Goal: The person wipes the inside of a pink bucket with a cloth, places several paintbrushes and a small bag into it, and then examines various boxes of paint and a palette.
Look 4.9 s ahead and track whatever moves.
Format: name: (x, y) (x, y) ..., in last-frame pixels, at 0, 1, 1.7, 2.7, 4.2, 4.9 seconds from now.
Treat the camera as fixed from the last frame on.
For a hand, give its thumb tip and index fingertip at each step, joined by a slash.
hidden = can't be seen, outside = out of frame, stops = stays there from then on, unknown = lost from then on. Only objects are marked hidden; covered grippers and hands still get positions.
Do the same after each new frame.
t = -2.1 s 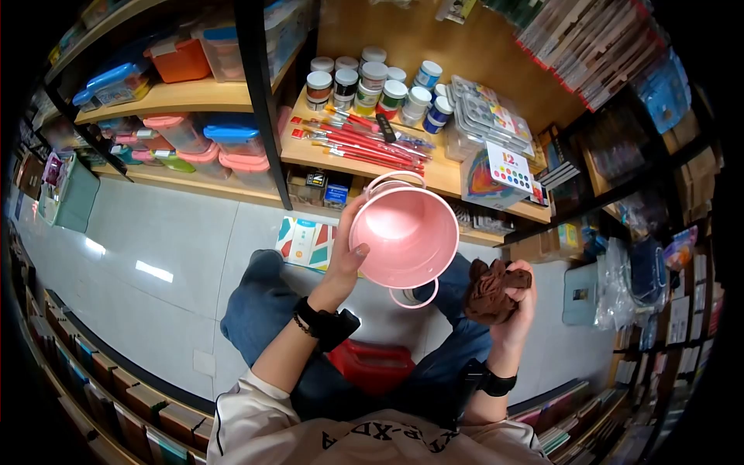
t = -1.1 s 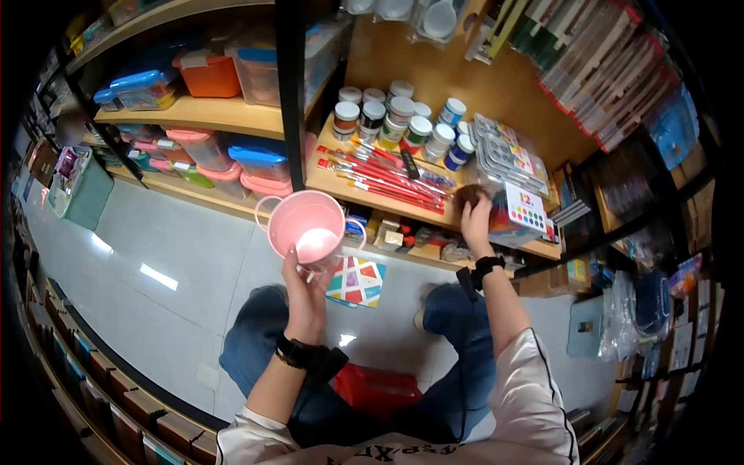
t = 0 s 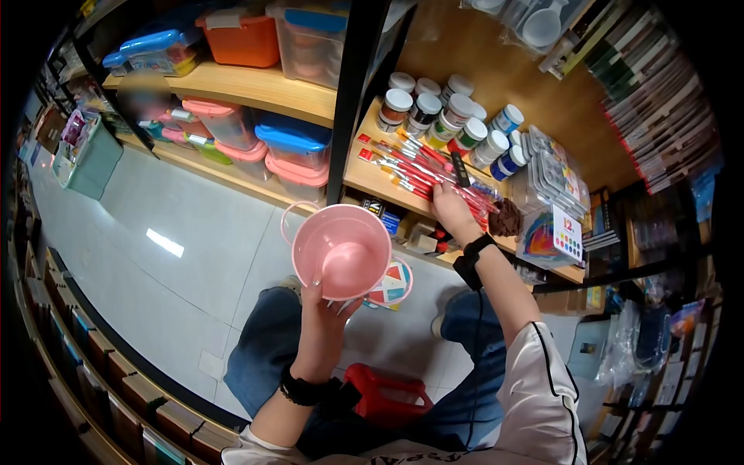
pink bucket: (342, 252) (384, 256) (422, 269) (420, 272) (429, 276) (415, 280)
bunch of red paintbrushes: (431, 195) (474, 180) (480, 230) (387, 229) (392, 234) (380, 237)
left hand: (314, 275)/(334, 262) (363, 274)/(351, 265) (412, 287)/(381, 266) (402, 283)/(388, 265) (398, 280)/(411, 270) (382, 281)/(408, 269)
right hand: (439, 198)/(438, 189) (472, 175)/(480, 165) (483, 249)/(488, 229) (411, 271)/(420, 253) (450, 256)/(456, 243) (440, 295)/(436, 279)

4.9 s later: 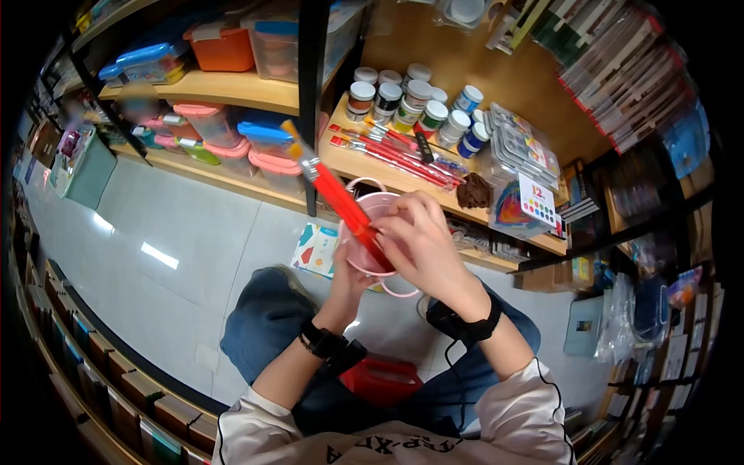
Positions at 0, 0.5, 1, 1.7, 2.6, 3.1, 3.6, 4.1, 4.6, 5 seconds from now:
pink bucket: (374, 236) (327, 224) (333, 222) (341, 228) (346, 228) (395, 239) (400, 255) stops
bunch of red paintbrushes: (343, 202) (289, 216) (294, 211) (302, 210) (310, 208) (365, 205) (365, 201) (382, 189) stops
bunch of red paintbrushes with tagged sleeve: hidden (390, 157) (390, 157) (389, 157) (399, 163) (465, 139) (390, 190) (400, 187) (404, 187) (380, 188)
left hand: (342, 236)/(369, 229) (294, 239)/(322, 233) (301, 235)/(324, 230) (310, 238)/(326, 236) (316, 238)/(330, 238) (364, 245)/(361, 243) (375, 253)/(374, 246) stops
right hand: (390, 239)/(383, 223) (409, 180)/(407, 167) (408, 167)/(407, 159) (405, 167)/(407, 155) (413, 174)/(411, 166) (448, 155)/(441, 146) (382, 234)/(391, 217) (373, 230)/(380, 220) (381, 226)/(384, 213) (380, 233)/(387, 211)

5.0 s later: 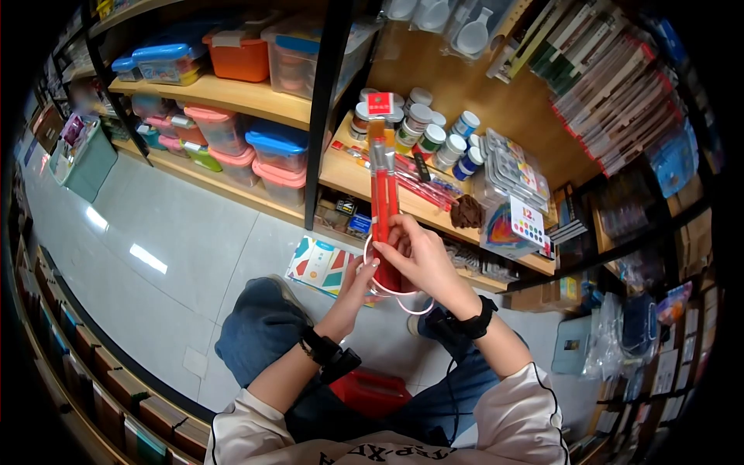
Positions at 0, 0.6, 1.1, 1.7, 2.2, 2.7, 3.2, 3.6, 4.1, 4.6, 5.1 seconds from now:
pink bucket: (393, 264) (395, 263) (391, 262) (390, 265) (392, 267) (394, 267) (400, 267) (381, 259) (366, 260) (362, 255) (365, 253)
bunch of red paintbrushes: (382, 206) (376, 209) (374, 208) (372, 213) (368, 215) (377, 214) (387, 212) hidden hidden hidden hidden
bunch of red paintbrushes with tagged sleeve: (384, 202) (349, 206) (351, 202) (346, 210) (344, 210) (345, 212) (358, 212) (327, 213) (313, 223) (302, 222) (308, 217)
left hand: (372, 259)/(372, 255) (369, 258)/(377, 255) (366, 257)/(375, 256) (368, 260)/(371, 259) (370, 264)/(365, 261) (371, 261)/(368, 260) (375, 262)/(370, 260) (355, 256)/(370, 259) (340, 262)/(338, 255) stops
right hand: (383, 243)/(390, 224) (378, 251)/(383, 233) (376, 246)/(390, 222) (391, 228)/(391, 211) (377, 234)/(376, 217) (379, 234)/(383, 226) (413, 224)/(415, 220) (371, 251)/(376, 243) (414, 178)/(413, 178) (411, 190)/(414, 184) (412, 195)/(415, 190)

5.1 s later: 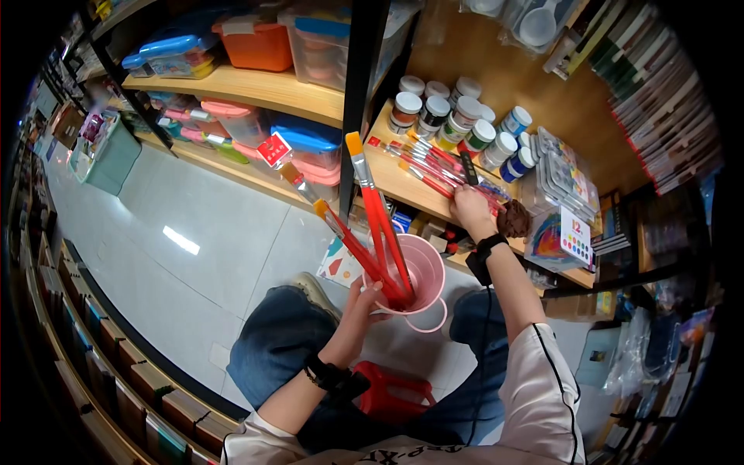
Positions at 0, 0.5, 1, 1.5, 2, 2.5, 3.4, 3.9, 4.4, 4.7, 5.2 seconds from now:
pink bucket: (405, 274) (400, 275) (403, 275) (422, 278) (431, 292) (428, 289) (395, 276) (399, 277) (416, 277) (421, 286) (418, 289)
bunch of red paintbrushes with tagged sleeve: (342, 231) (335, 232) (345, 230) (370, 230) (389, 223) (380, 227) (327, 231) (329, 228) (358, 222) (366, 226) (371, 224)
bunch of red paintbrushes with tagged sleeve: (442, 186) (436, 179) (442, 185) (552, 177) (434, 242) (404, 236) (345, 219) (342, 210) (373, 216) (378, 220) hidden
red paintbrush in tagged sleeve: hidden hidden hidden hidden hidden hidden (443, 171) (441, 185) (531, 164) (423, 222) (390, 221)
left hand: (374, 281)/(375, 271) (373, 283)/(372, 273) (375, 282)/(374, 273) (396, 281)/(389, 274) (405, 290)/(399, 277) (405, 289)/(398, 276) (367, 283)/(366, 274) (371, 284)/(372, 273) (389, 283)/(380, 274) (394, 288)/(398, 283) (394, 293)/(384, 277)
right hand: (457, 199)/(460, 192) (452, 192)/(454, 180) (459, 196)/(460, 191) (524, 201)/(520, 188) (432, 283)/(438, 263) (429, 267)/(436, 252) (467, 199)/(468, 184) (464, 192)/(469, 183) (495, 219)/(486, 203) (419, 282)/(420, 270) (401, 282)/(417, 276)

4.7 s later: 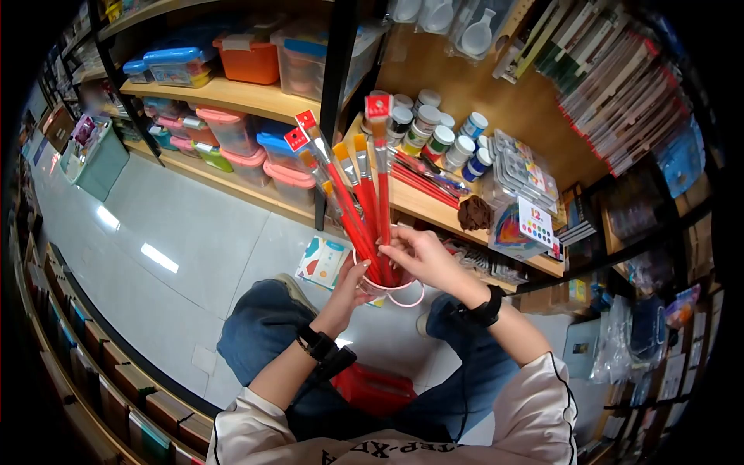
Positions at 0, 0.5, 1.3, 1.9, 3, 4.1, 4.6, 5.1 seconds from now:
pink bucket: (388, 260) (386, 264) (369, 251) (364, 250) (400, 266) (414, 275) (420, 274) (421, 292)
bunch of red paintbrushes with tagged sleeve: (338, 209) (342, 209) (306, 215) (299, 215) (352, 210) (383, 210) (377, 208) hidden
red paintbrush in tagged sleeve: (384, 198) (358, 204) (321, 202) (314, 201) (371, 203) (398, 199) (391, 199) (404, 220)
bunch of red paintbrushes: (424, 187) (424, 187) (424, 187) (402, 170) (400, 204) (451, 211) (445, 216) (475, 240)
left hand: (364, 260)/(368, 261) (364, 264)/(356, 258) (344, 253)/(344, 252) (338, 255)/(341, 254) (379, 264)/(369, 258) (397, 276)/(377, 262) (395, 270)/(395, 271) (400, 284)/(393, 275)
right hand: (383, 247)/(384, 240) (369, 253)/(383, 250) (425, 190)/(426, 178) (418, 188)/(419, 181) (392, 238)/(403, 220) (409, 207)/(427, 186) (444, 194)/(420, 195) (468, 218)/(442, 213)

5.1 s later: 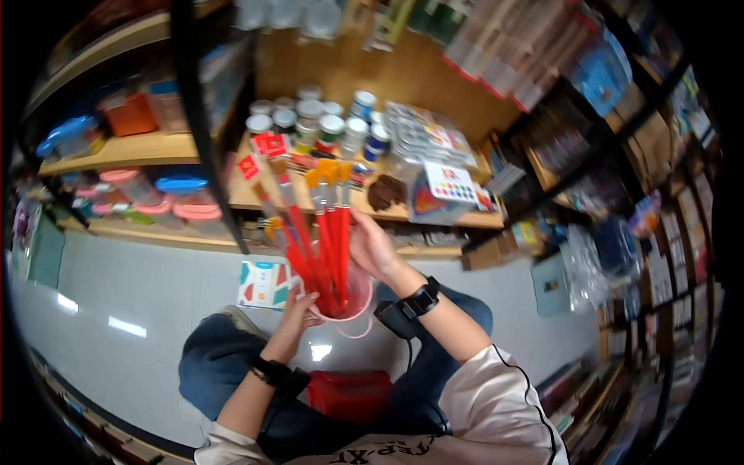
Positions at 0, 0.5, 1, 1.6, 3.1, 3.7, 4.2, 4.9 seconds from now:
pink bucket: (339, 291) (360, 318) (372, 305) (360, 301) (339, 287) (342, 295) (308, 281) (244, 259)
red paintbrush in tagged sleeve: (300, 224) (323, 253) (331, 237) (308, 233) (310, 232) (319, 230) (271, 216) (190, 213)
bunch of red paintbrushes: (332, 232) (362, 259) (372, 247) (348, 240) (338, 239) (351, 234) (306, 225) (221, 208)
left hand: (313, 289)/(308, 281) (343, 311)/(338, 303) (357, 297)/(350, 284) (337, 292)/(344, 286) (320, 288)/(308, 280) (324, 294)/(315, 284) (288, 288)/(281, 275) (230, 274)/(234, 267)
right hand: (356, 203)/(329, 206) (386, 240)/(371, 241) (390, 231)/(373, 228) (363, 249)/(355, 225) (367, 234)/(369, 226) (337, 234)/(354, 211) (352, 204)/(342, 194) (336, 186)/(336, 183)

